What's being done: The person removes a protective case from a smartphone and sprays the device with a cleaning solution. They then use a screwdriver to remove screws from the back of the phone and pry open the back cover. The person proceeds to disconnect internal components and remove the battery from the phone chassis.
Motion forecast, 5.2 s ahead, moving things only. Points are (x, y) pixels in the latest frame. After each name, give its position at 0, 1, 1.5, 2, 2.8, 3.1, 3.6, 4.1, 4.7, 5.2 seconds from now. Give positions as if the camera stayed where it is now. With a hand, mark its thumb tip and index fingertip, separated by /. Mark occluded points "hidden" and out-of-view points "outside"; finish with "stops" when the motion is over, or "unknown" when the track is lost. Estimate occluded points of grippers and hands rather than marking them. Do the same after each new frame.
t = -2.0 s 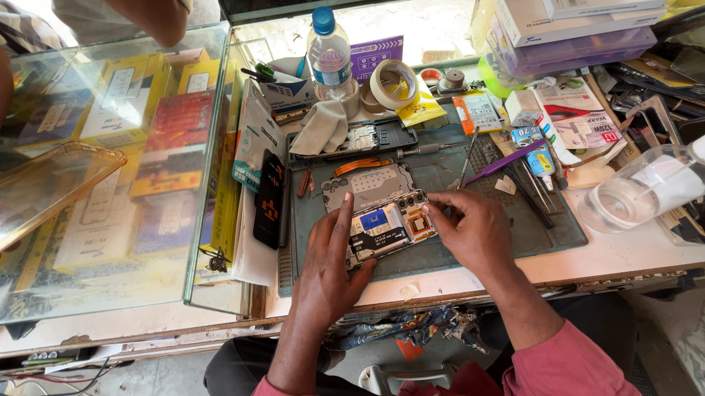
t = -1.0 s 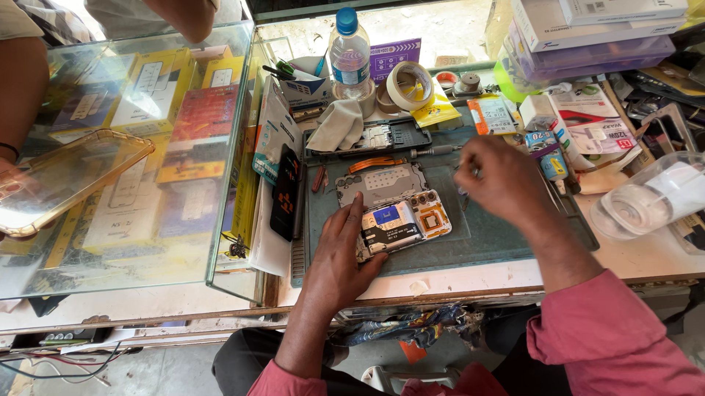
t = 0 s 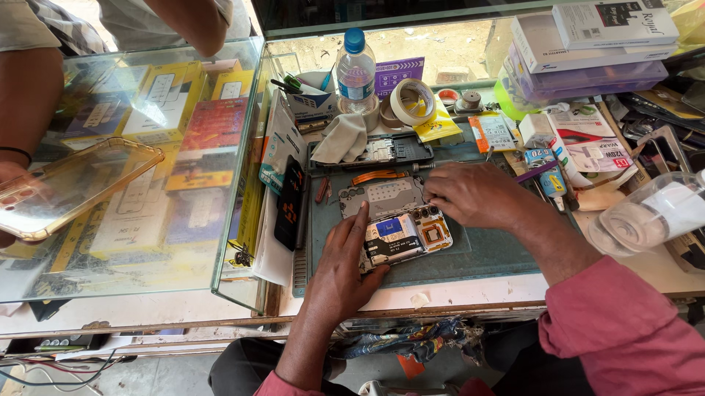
left hand: (384, 271)/(363, 202) (384, 269)/(363, 201) (396, 258)/(389, 238) (405, 288)/(406, 290) (305, 293)/(300, 287) (159, 224)/(157, 217) (149, 231)/(162, 210) (371, 275)/(372, 252) (357, 261)/(363, 243) (349, 260)/(356, 232)
right hand: (433, 205)/(437, 195) (439, 190)/(448, 194) (408, 254)/(416, 243) (414, 293)/(426, 282) (457, 272)/(490, 270) (475, 249)/(501, 251) (471, 237)/(478, 231) (473, 241)/(465, 237) (473, 243)/(467, 239) (462, 249)/(467, 246)

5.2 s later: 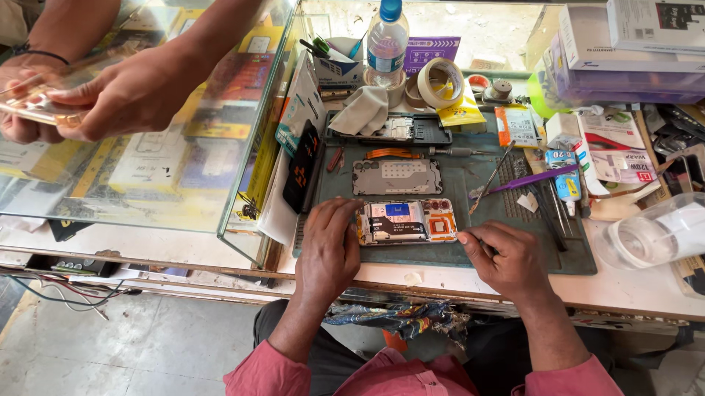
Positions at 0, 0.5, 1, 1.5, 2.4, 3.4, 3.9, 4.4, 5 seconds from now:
left hand: (346, 229)/(357, 203) (335, 231)/(348, 214) (339, 221)/(343, 201) (348, 227)/(348, 205) (384, 252)/(360, 187) (379, 244)/(362, 189) (390, 246)/(359, 189) stops
right hand: (460, 236)/(465, 234) (462, 233)/(468, 232) (462, 233)/(469, 234) (460, 233)/(466, 233) (464, 229)/(471, 230) (479, 224)/(481, 217) (492, 208)/(486, 191) (528, 219)/(532, 209) (575, 192)/(579, 179)

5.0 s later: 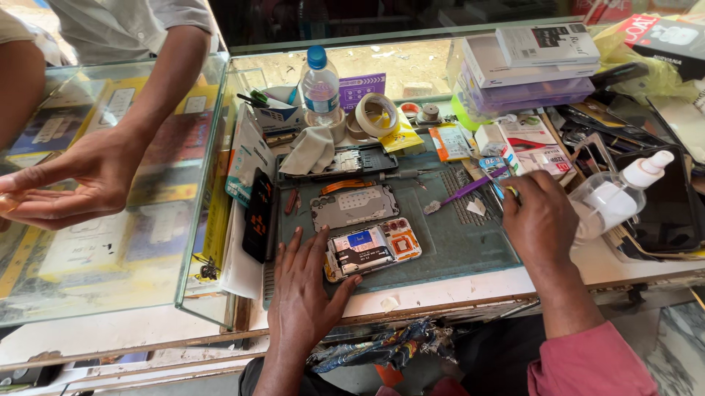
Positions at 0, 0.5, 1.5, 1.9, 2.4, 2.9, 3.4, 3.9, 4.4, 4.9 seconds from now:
metal precision screwdriver: (407, 174) (396, 175) (405, 180) (389, 178) (398, 176) (396, 177) (390, 184) (391, 184) (390, 182) (382, 192)
left hand: (357, 278)/(321, 228) (354, 277)/(319, 228) (362, 276)/(320, 227) (384, 246)/(354, 199) (406, 236)/(369, 207) (403, 243)/(369, 206) (405, 242)/(369, 213) (408, 241)/(368, 213) (408, 242)/(367, 210) (410, 247)/(367, 207)
right hand: (507, 194)/(507, 182) (412, 181)/(403, 169) (394, 184)/(393, 178) (380, 185)/(386, 178) (402, 181)/(396, 172) (388, 183)/(389, 175) (399, 190)/(386, 179) (405, 179)/(389, 175) (400, 190)/(385, 179) (391, 181)/(389, 180)

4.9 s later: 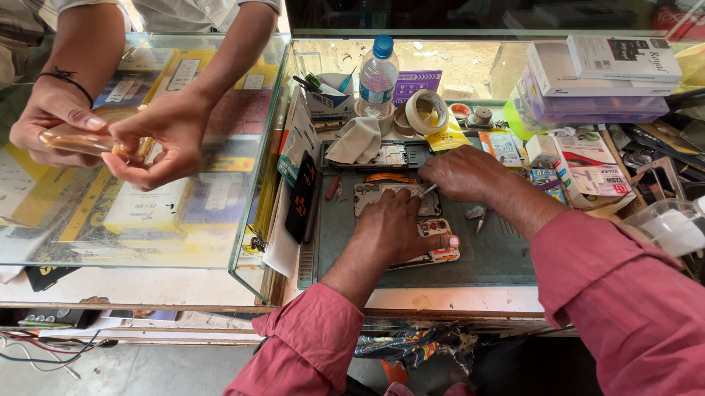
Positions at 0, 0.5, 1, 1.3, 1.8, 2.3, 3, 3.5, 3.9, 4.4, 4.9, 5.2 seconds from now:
metal precision screwdriver: (428, 190) (437, 189) (462, 192) (450, 174) (445, 176) (449, 182) (462, 173) (540, 131) (473, 168) (438, 202) (513, 160) (454, 177)
right hand: (440, 181)/(437, 179) (442, 197)/(435, 177) (464, 202)/(461, 188) (442, 182)/(439, 171) (436, 190)/(440, 177) (449, 188)/(450, 182) (441, 179)/(439, 186) (509, 139)/(510, 145) (458, 181)/(457, 178) (443, 211)/(444, 198) (492, 170)/(492, 168) (444, 187)/(445, 178)

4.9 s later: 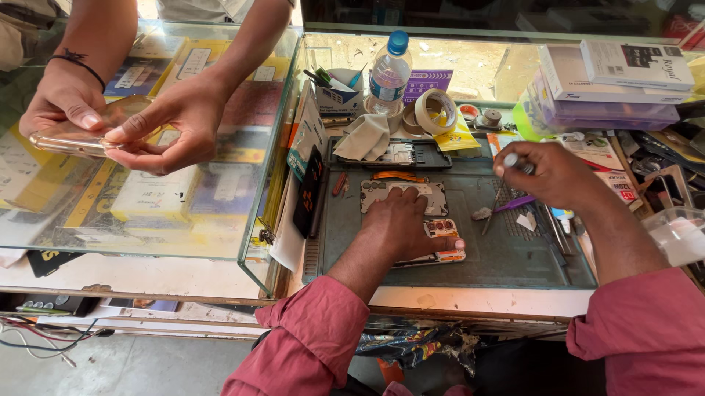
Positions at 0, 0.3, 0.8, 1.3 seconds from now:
metal precision screwdriver: (521, 165) (461, 179) (438, 188) (475, 187)
right hand: (500, 175)/(499, 173) (451, 190)/(451, 181) (447, 200)/(443, 186) (475, 204)/(475, 194)

